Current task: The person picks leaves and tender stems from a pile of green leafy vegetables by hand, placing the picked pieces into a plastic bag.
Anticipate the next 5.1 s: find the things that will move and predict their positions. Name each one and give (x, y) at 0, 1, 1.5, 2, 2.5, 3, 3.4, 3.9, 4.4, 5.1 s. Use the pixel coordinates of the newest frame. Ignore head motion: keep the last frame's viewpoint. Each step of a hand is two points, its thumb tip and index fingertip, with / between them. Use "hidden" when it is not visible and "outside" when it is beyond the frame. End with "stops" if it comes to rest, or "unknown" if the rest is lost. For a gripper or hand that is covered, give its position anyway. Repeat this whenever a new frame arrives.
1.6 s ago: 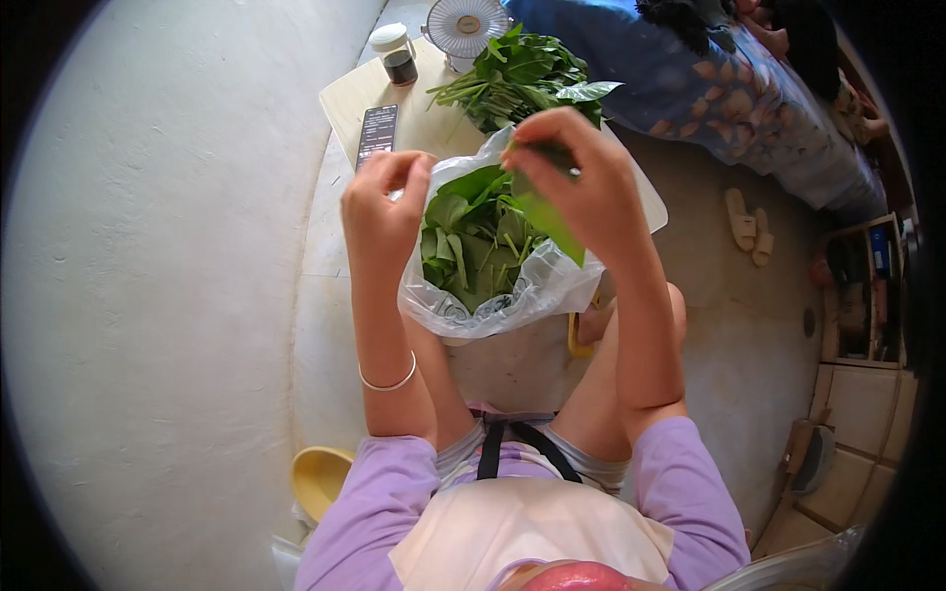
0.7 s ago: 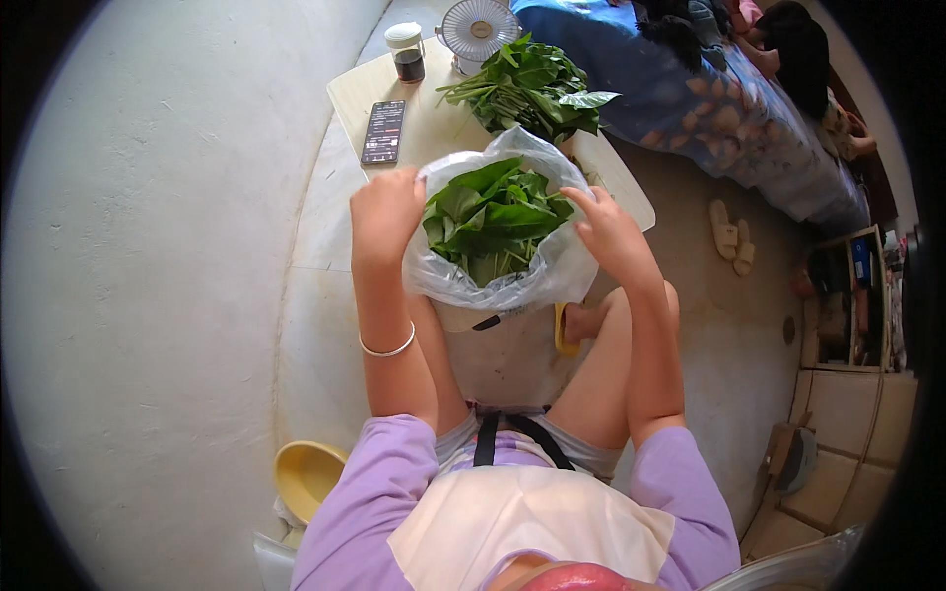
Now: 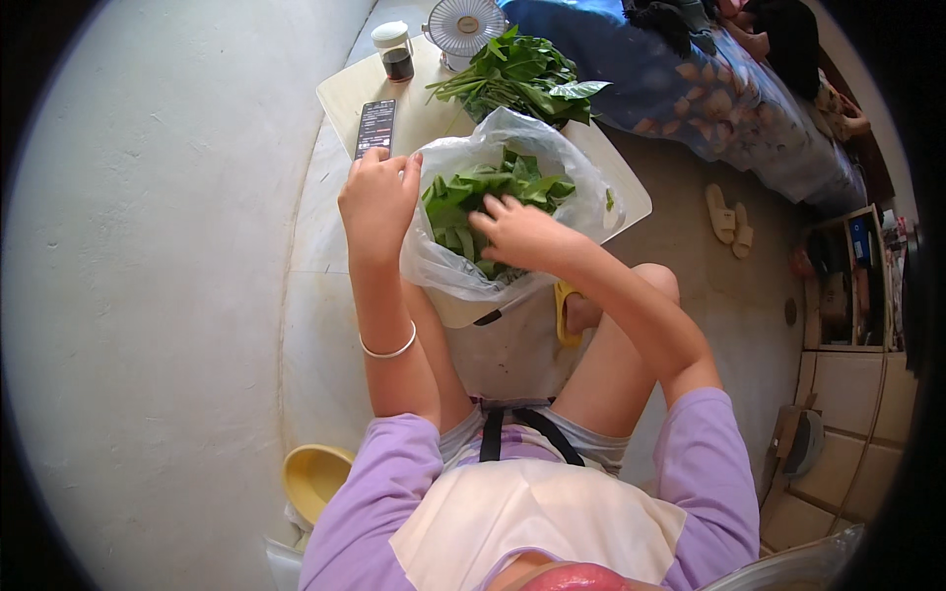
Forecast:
green leafy stalk: hidden hidden (512, 57) (552, 156) (557, 153) (547, 152) (526, 172) (570, 143) (554, 159) (531, 184)
left hand: (425, 162)/(405, 167) (408, 150)/(407, 144) (404, 143)/(405, 137) (419, 134)/(455, 150) (482, 171)/(499, 181) (475, 175)/(488, 179) (466, 159)/(471, 161) (455, 145)/(469, 145) (486, 171)/(493, 156) (492, 173)/(494, 176)
right hand: (488, 242)/(474, 207) (485, 88)/(487, 87) (491, 65)/(491, 66) (577, 163)/(555, 146) (576, 159)/(561, 145) (564, 156)/(548, 142) (543, 175)/(528, 167) (578, 150)/(572, 141) (560, 161)/(553, 153) (542, 185)/(530, 178)

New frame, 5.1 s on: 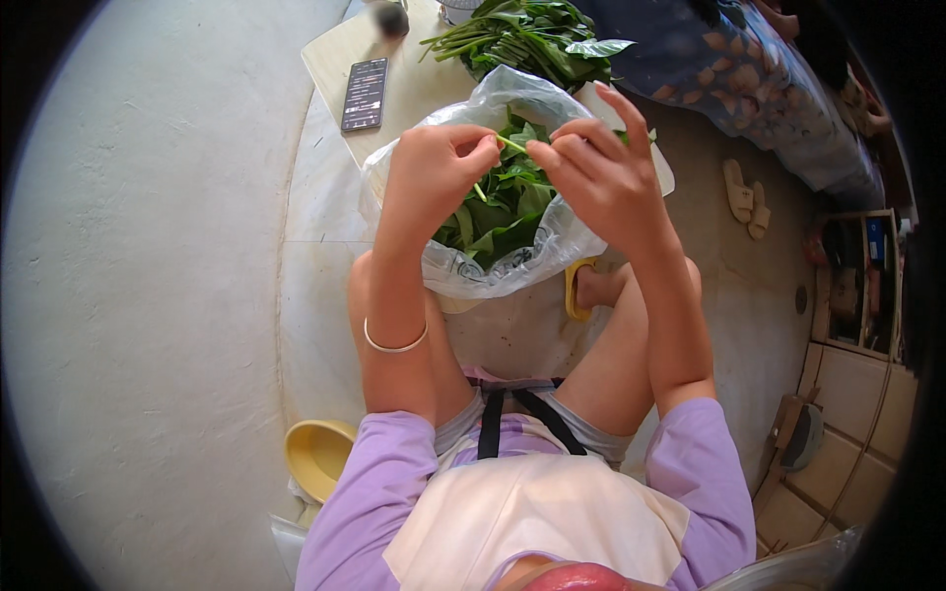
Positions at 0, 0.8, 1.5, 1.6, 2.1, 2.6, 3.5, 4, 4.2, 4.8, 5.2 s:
green leafy stalk: (541, 155) (543, 153) (548, 151) (551, 150) (553, 149) (559, 149) (574, 100) hidden hidden hidden hidden
left hand: (494, 141)/(497, 144) (511, 158)/(520, 157) (509, 157)/(502, 148) (492, 146)/(489, 136) (504, 148)/(506, 146) (519, 155)/(521, 142) (474, 142)/(485, 122) (436, 143)/(450, 122) (451, 135)/(460, 116) (473, 133)/(480, 113) (484, 135)/(491, 116)
right hand: (554, 158)/(541, 150) (540, 155)/(535, 148) (542, 163)/(534, 156) (537, 162)/(535, 157) (531, 151)/(534, 123) (545, 152)/(547, 134) (542, 122)/(556, 90) (505, 187)/(501, 163) (488, 37)/(483, 31) (470, 30)/(469, 30) (488, 13)/(486, 8)

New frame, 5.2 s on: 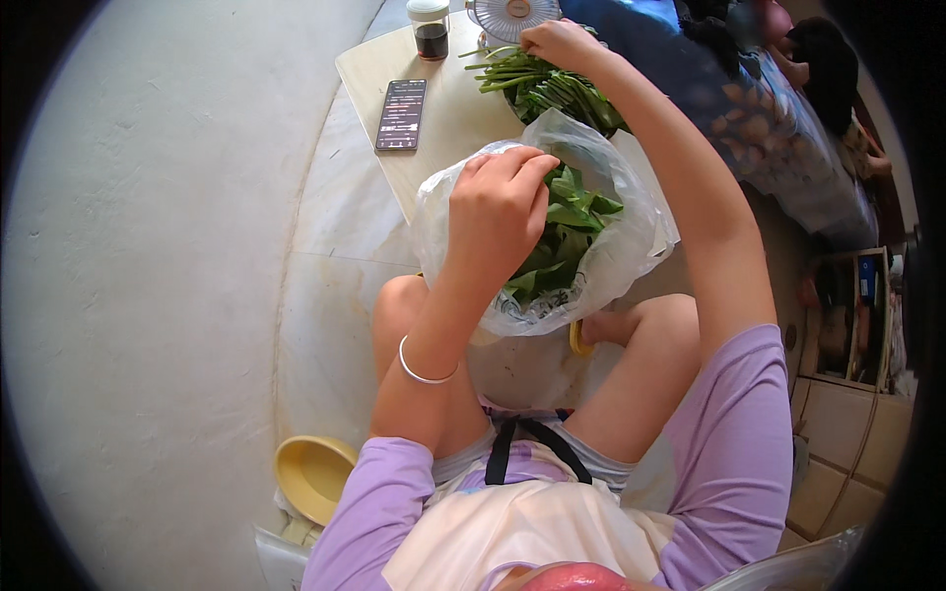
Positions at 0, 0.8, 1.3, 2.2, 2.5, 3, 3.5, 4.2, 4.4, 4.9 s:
green leafy stalk: (525, 49) (578, 42) (591, 82) (593, 188) (594, 194) (610, 189) (604, 198) (606, 204) (603, 205) (608, 198)
left hand: (542, 180)/(551, 163) (547, 183)/(559, 172) (488, 142)/(492, 109) (544, 191)/(547, 205) (533, 186)/(530, 180) (557, 199)/(561, 175) (568, 203)/(566, 196) (572, 197)/(571, 185) (559, 195)/(557, 190) (557, 197)/(562, 188)
right hand: (533, 50)/(531, 44) (574, 16)/(562, 13) (594, 90)/(587, 81) (606, 203)/(604, 190) (609, 206)/(607, 195) (610, 194)/(606, 181) (592, 200)/(592, 192) (588, 204)/(586, 190) (585, 205)/(584, 183) (599, 199)/(594, 188)

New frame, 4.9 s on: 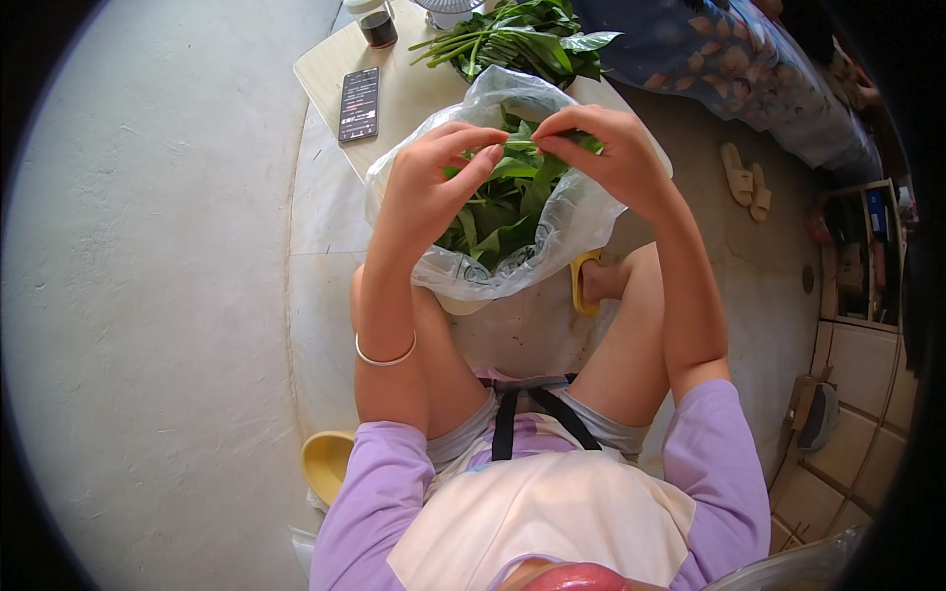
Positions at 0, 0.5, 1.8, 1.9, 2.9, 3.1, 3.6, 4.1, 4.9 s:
green leafy stalk: (556, 142) (549, 148) (550, 151) (550, 151) (540, 136) (521, 149) hidden hidden hidden
green leafy stalk: hidden hidden hidden hidden hidden hidden hidden (495, 25) (579, 157)
left hand: (495, 150)/(503, 141) (493, 144)/(490, 135) (510, 159)/(513, 145) (509, 158)/(512, 146) (460, 136)/(464, 136) (441, 134)/(448, 115) (533, 177)/(545, 152) (527, 164)/(544, 143) (498, 166)/(531, 203)
right hand: (546, 144)/(538, 134) (538, 153)/(538, 137) (537, 156)/(537, 139) (538, 157)/(538, 140) (524, 128)/(512, 119) (538, 105)/(524, 94) (486, 24)/(477, 20) (490, 17)/(500, 17) (594, 158)/(583, 147)

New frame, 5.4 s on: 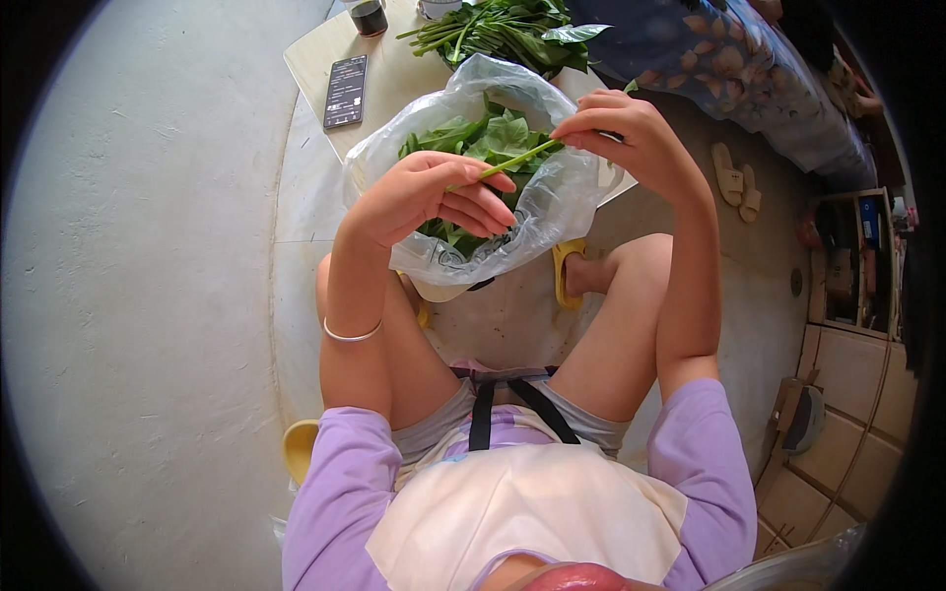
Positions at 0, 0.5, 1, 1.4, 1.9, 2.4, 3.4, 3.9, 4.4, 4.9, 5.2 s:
green leafy stalk: (556, 142) (538, 147) (547, 115) (537, 138) (534, 152) (533, 155) (548, 143) (554, 136) (555, 126) (540, 133) (538, 137)
left hand: (477, 161)/(504, 188) (463, 152)/(471, 155) (449, 146)/(469, 131) (456, 141)/(486, 136) (485, 167)/(508, 178) (483, 152)/(482, 143) (471, 136)/(488, 138) (486, 143)/(487, 138) (463, 130)/(464, 130) (460, 121)/(467, 114) (495, 154)/(497, 142)
right hand: (571, 145)/(561, 134) (550, 150)/(547, 148) (554, 121)/(550, 112) (549, 140)/(540, 130) (545, 155)/(537, 146) (534, 160)/(532, 150) (537, 146)/(532, 139) (546, 144)/(544, 136) (547, 136)/(549, 128) (535, 143)/(531, 131) (530, 145)/(526, 134)

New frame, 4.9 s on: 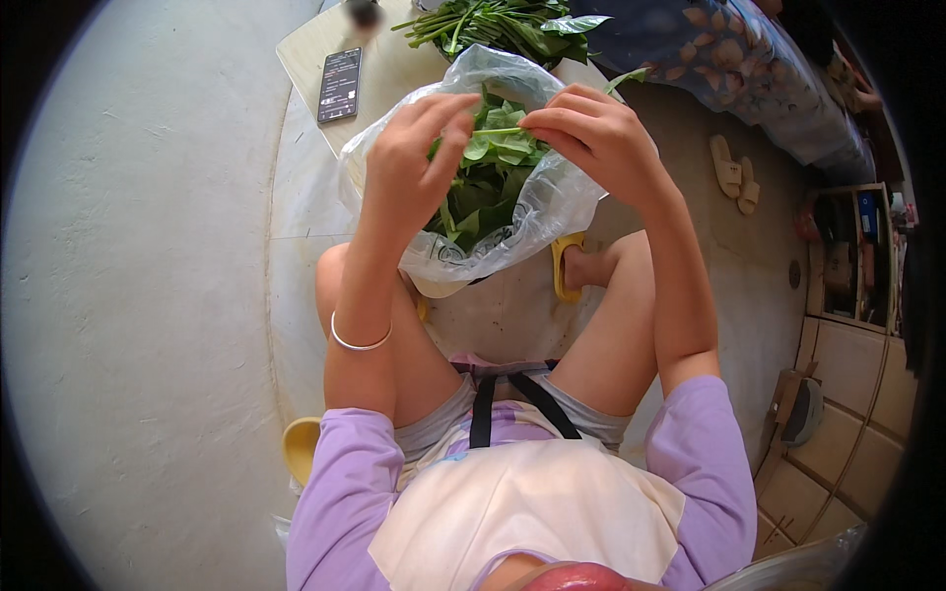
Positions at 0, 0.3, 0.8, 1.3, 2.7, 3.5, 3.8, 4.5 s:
green leafy stalk: (544, 126) (542, 129) (545, 125) (552, 133) (537, 123) (499, 135) stops
left hand: (461, 113)/(467, 106) (497, 146)/(499, 134) (483, 130)/(484, 127) (436, 97)/(458, 104) (487, 128)/(488, 119) (403, 105)/(411, 97) (503, 190)/(498, 180) (464, 134)/(471, 106)
right hand: (538, 135)/(534, 123) (532, 137)/(528, 126) (515, 135)/(517, 128) (516, 136)/(519, 129) (520, 138)/(513, 117) (510, 95)/(509, 79) outside outside

